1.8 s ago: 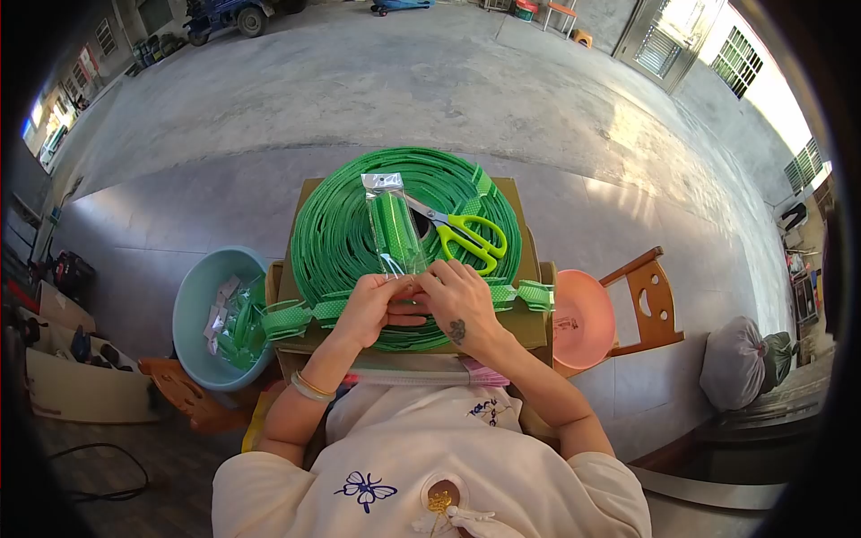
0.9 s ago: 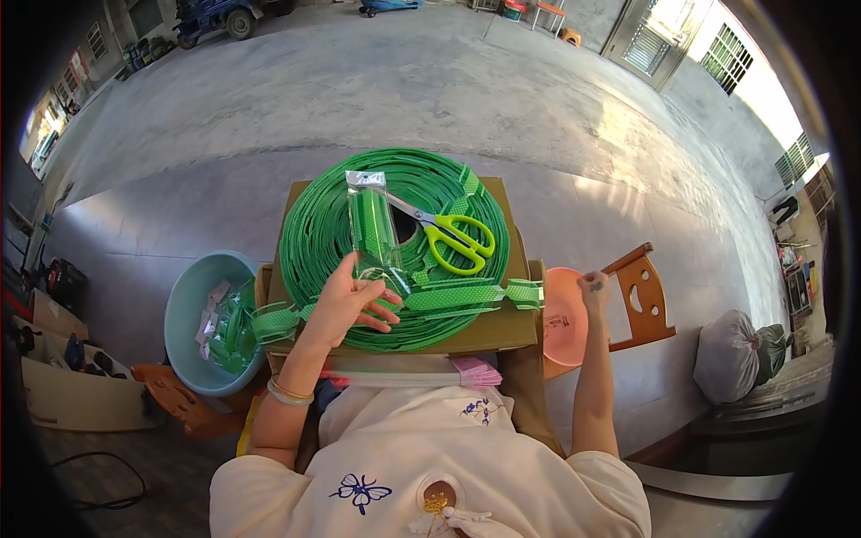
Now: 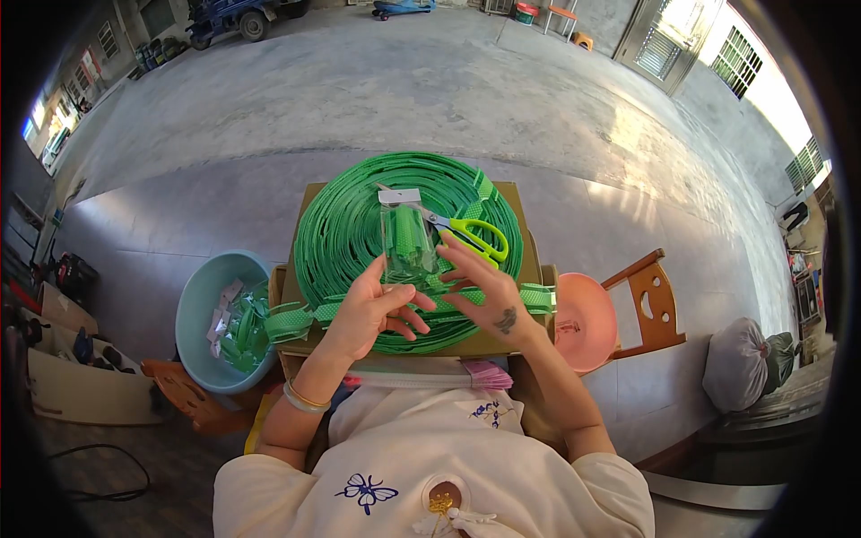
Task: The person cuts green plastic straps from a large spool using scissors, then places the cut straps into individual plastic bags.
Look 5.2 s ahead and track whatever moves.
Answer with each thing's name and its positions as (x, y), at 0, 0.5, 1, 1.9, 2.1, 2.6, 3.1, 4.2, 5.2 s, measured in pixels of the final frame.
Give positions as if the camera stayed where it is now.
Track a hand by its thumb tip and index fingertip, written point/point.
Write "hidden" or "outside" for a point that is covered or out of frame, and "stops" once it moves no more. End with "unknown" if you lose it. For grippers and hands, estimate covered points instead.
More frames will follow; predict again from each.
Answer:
clear plastic bag of green straps: (406, 239) (404, 261) (391, 262) (395, 260) (397, 257) (401, 233) (369, 223) hidden hidden
green dotted strap length: (433, 304) (433, 304) (433, 304) (433, 304) (433, 304) (433, 304) (433, 304) (434, 298) (458, 306)
left hand: (413, 285)/(410, 253) (403, 304)/(413, 281) (391, 311)/(385, 307) (381, 302)/(376, 308) (383, 301)/(378, 308) (372, 296)/(369, 295) (366, 282)/(375, 289) (423, 296)/(425, 274) (522, 291)/(519, 258)
right hand: (452, 290)/(444, 262) (431, 300)/(429, 290) (423, 309)/(427, 304) (421, 294)/(429, 296) (420, 297)/(416, 292) (426, 278)/(446, 269) (442, 271)/(455, 267) (475, 239)/(474, 228) (552, 279)/(544, 252)

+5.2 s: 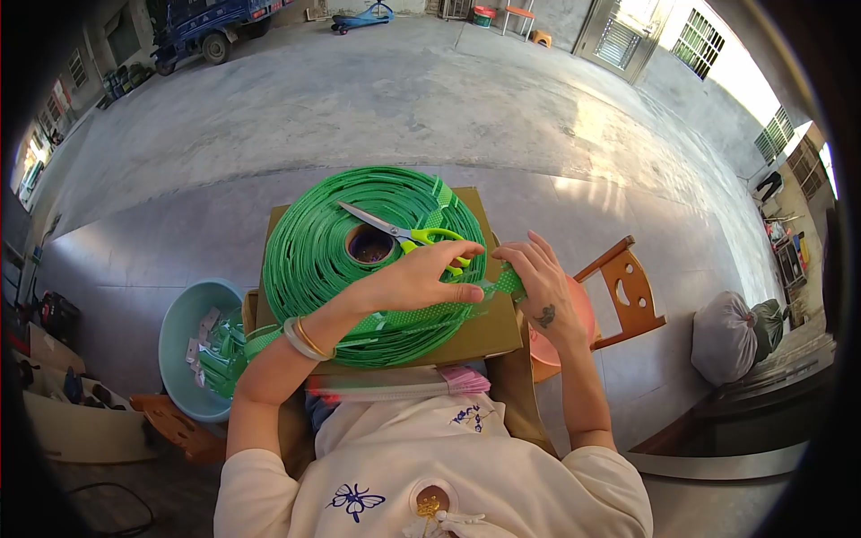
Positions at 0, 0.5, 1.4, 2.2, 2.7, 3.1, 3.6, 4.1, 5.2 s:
green dotted strap length: (417, 316) (369, 297) (337, 254) (341, 242) (349, 213) (341, 203) (398, 223) (370, 210) (420, 214)
left hand: (482, 295)/(478, 263) (425, 276)/(423, 264) (385, 178)/(380, 178) (240, 313)/(242, 312) (415, 161)/(397, 147) (398, 122)/(378, 130) (312, 304)/(320, 296) (281, 285)/(297, 260) (386, 227)/(394, 209)
right hand: (514, 280)/(502, 254) (438, 265)/(432, 207) (336, 222)/(315, 229) (477, 158)/(455, 146) (403, 143)/(349, 147) (346, 163)/(302, 182) (507, 135)/(491, 124) (442, 156)/(423, 153) (447, 153)/(430, 150)

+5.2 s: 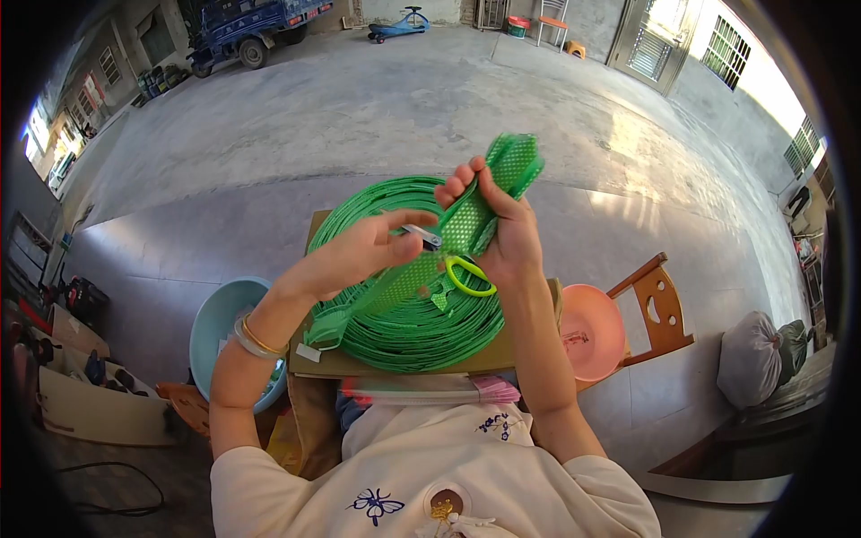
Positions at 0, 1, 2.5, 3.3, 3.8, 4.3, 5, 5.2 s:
green dotted strap length: (464, 226) (450, 289) (427, 315) (421, 317) (405, 284) (421, 322) (456, 280) (460, 286)
left hand: (433, 237)/(439, 220) (439, 290)/(452, 283) (411, 287)/(419, 267) (395, 297)/(406, 273) (403, 242)/(416, 269) (410, 291)/(427, 252) (422, 333)/(449, 323) (426, 328)/(445, 320)
right hand: (491, 168)/(475, 164) (445, 241)/(433, 235) (414, 308)/(399, 333) (411, 316)/(398, 324) (430, 299)/(420, 252) (418, 314)/(400, 307) (467, 257)/(436, 255) (469, 259)/(434, 256)

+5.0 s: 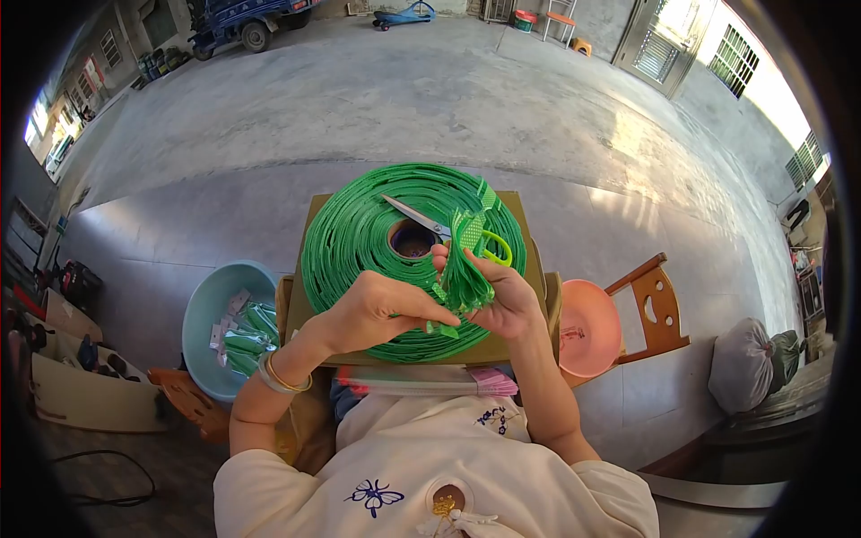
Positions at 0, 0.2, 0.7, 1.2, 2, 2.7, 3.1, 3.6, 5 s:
green dotted strap length: (463, 269) (467, 276) (482, 248) (500, 250) (424, 281) (492, 239) (512, 263) (478, 249) (434, 280)
clear plastic bag with header card: hidden hidden hidden hidden hidden (428, 382) (425, 334) (459, 248) (387, 219)
left hand: (426, 322)/(455, 314) (429, 318)/(450, 309) (442, 293)/(435, 289) (451, 295)/(450, 292) (401, 267)/(397, 229) (405, 397)/(406, 389) (402, 311)/(392, 320) (413, 282)/(425, 233) (398, 285)/(433, 266)
right hand: (474, 246)/(442, 243) (477, 248)/(440, 243) (493, 240)/(461, 229) (493, 252)/(469, 240) (430, 301)/(436, 309) (492, 244)/(475, 265) (511, 278)/(486, 296) (477, 246)/(455, 253) (427, 280)/(417, 301)

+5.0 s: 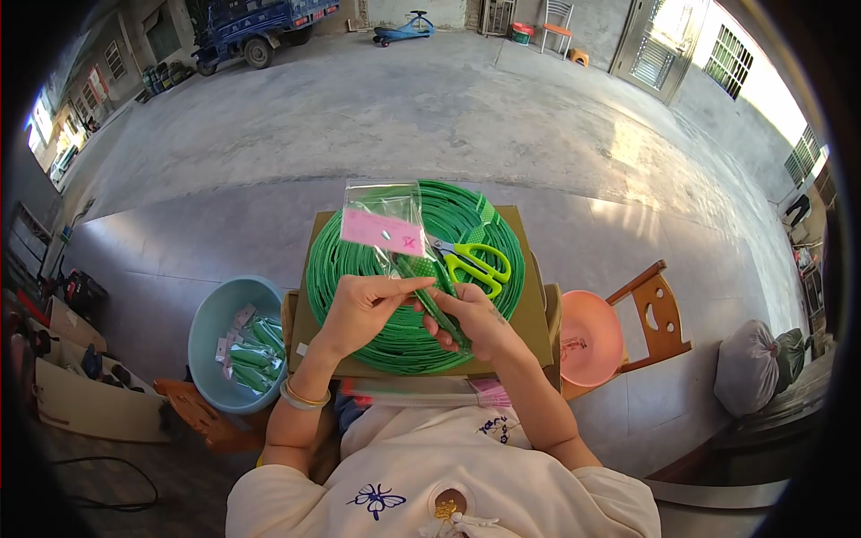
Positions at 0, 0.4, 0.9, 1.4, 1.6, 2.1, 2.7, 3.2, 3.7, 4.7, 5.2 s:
green dotted strap length: (433, 293) (418, 280) (405, 268) (392, 258) (385, 258) (383, 256) (430, 289) (449, 258) (418, 261) (410, 263) (405, 263)
clear plastic bag with header card: (387, 235) (397, 223) (390, 248) (383, 248) (378, 251) (379, 250) (429, 282) (450, 249) (417, 257) (408, 258) (403, 259)
left hand: (399, 299)/(431, 280) (385, 285)/(409, 268) (398, 301)/(424, 282) (407, 296)/(416, 263) (411, 299)/(402, 252) (412, 300)/(391, 258) (445, 370)/(459, 358) (427, 333)/(439, 328) (421, 320)/(431, 313) (419, 314)/(426, 304) (414, 316)/(425, 309)
right hand: (426, 293)/(417, 313) (423, 300)/(411, 315) (428, 294)/(419, 306) (422, 299)/(415, 282) (418, 293)/(411, 276) (416, 296)/(413, 278) (416, 234)/(405, 244) (473, 186)/(452, 195) (445, 292)/(444, 278) (429, 331)/(435, 323) (594, 276)/(597, 284)

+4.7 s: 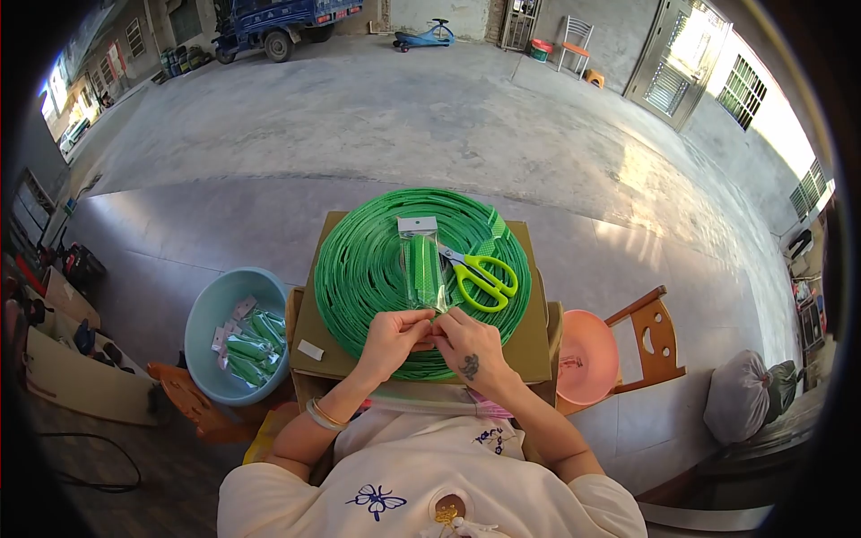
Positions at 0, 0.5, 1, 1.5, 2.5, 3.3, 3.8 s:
green dotted strap length: (422, 270) (417, 270) (428, 275) (435, 292) (435, 300) (428, 302) (426, 302)
clear plastic bag with header card: (421, 265) (416, 266) (428, 272) (435, 289) (434, 299) (428, 296) (426, 296)
left hand: (427, 321)/(434, 312) (422, 323)/(433, 317) (430, 327)/(441, 322) (441, 342)/(455, 338) (430, 343)/(427, 337) (413, 340)/(406, 345) (412, 340)/(407, 344)
right hand: (436, 338)/(442, 331) (597, 297)/(599, 305) (578, 356)/(579, 360) (456, 329)/(449, 308) (460, 340)/(463, 334) (446, 341)/(451, 346) (445, 340)/(442, 333)

